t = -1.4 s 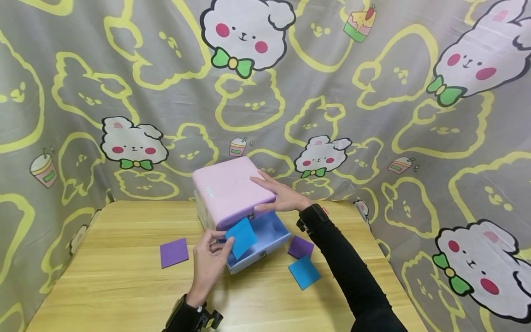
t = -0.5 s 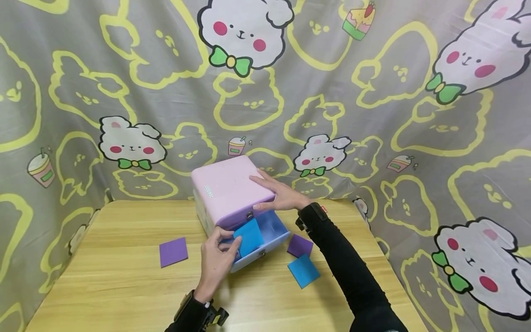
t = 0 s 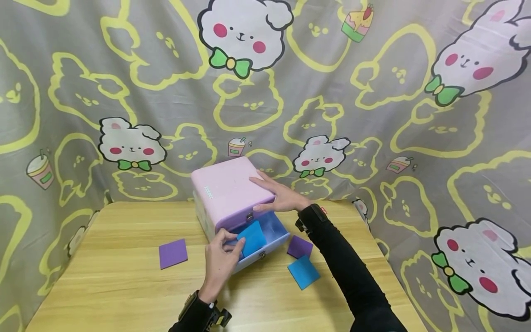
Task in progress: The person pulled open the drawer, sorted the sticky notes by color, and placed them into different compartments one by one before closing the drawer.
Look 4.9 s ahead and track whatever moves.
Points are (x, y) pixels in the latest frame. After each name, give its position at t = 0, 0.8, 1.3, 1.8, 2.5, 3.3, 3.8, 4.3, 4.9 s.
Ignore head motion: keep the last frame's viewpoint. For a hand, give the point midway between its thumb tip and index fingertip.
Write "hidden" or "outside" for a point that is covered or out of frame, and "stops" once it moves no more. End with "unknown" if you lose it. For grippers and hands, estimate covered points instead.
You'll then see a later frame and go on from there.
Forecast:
left hand: (242, 242) (248, 241) (249, 240) (249, 239) (251, 236) (250, 237) (253, 236) (262, 231) (236, 212)

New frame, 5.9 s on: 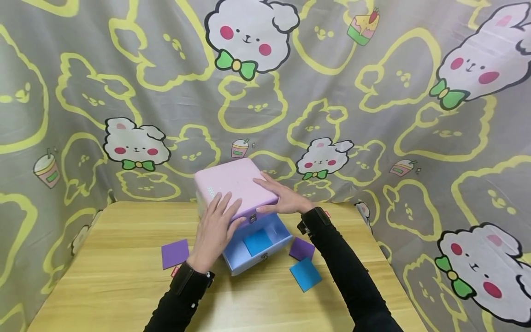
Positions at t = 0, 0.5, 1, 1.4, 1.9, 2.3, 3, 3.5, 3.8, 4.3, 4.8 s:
right hand: (255, 195) (262, 197) (288, 205) (307, 222) (321, 250) (322, 267) (315, 289) (316, 289) (314, 288) stops

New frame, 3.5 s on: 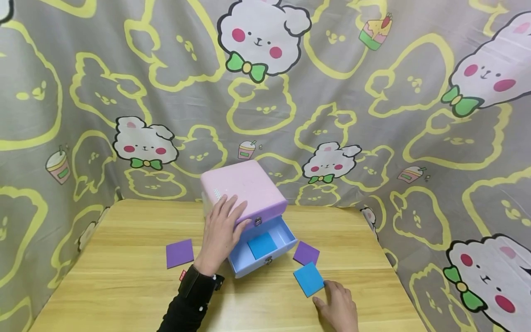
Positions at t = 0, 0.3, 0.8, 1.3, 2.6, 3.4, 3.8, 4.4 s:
right hand: (321, 295) (319, 294) (317, 294) (316, 290) (314, 286) (314, 290) stops

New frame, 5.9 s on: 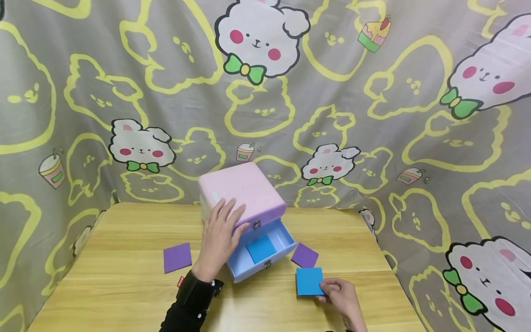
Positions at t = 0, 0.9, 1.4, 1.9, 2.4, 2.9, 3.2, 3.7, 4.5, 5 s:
blue sticky note pad: (309, 281) (313, 254) (307, 237) (296, 230) (283, 228) (278, 230) (277, 231) (275, 236) (267, 239) (265, 240)
right hand: (323, 287) (328, 257) (322, 239) (309, 231) (296, 228) (290, 229) (288, 230) (287, 235) (280, 237) (275, 239)

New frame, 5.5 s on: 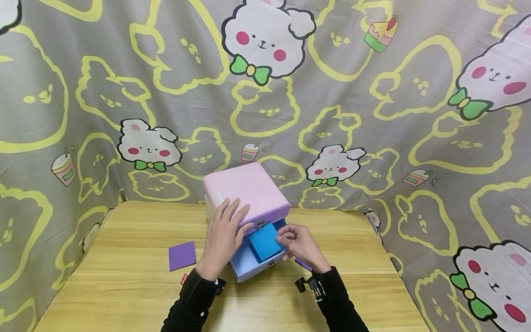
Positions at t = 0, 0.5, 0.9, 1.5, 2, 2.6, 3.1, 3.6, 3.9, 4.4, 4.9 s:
right hand: (277, 239) (276, 241) (275, 242) (275, 242) (275, 242) (274, 242) (277, 238) (282, 248) (287, 264) (280, 275) (272, 276)

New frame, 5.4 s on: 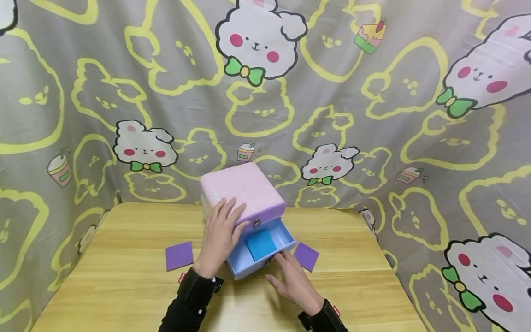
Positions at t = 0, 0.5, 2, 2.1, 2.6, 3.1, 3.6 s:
light blue plastic drawer: (261, 249) (260, 246) (253, 236) stops
left hand: (246, 215) (246, 216) (241, 224) stops
right hand: (267, 270) (264, 264) (254, 247) (254, 246) (253, 242) (253, 242) (251, 261)

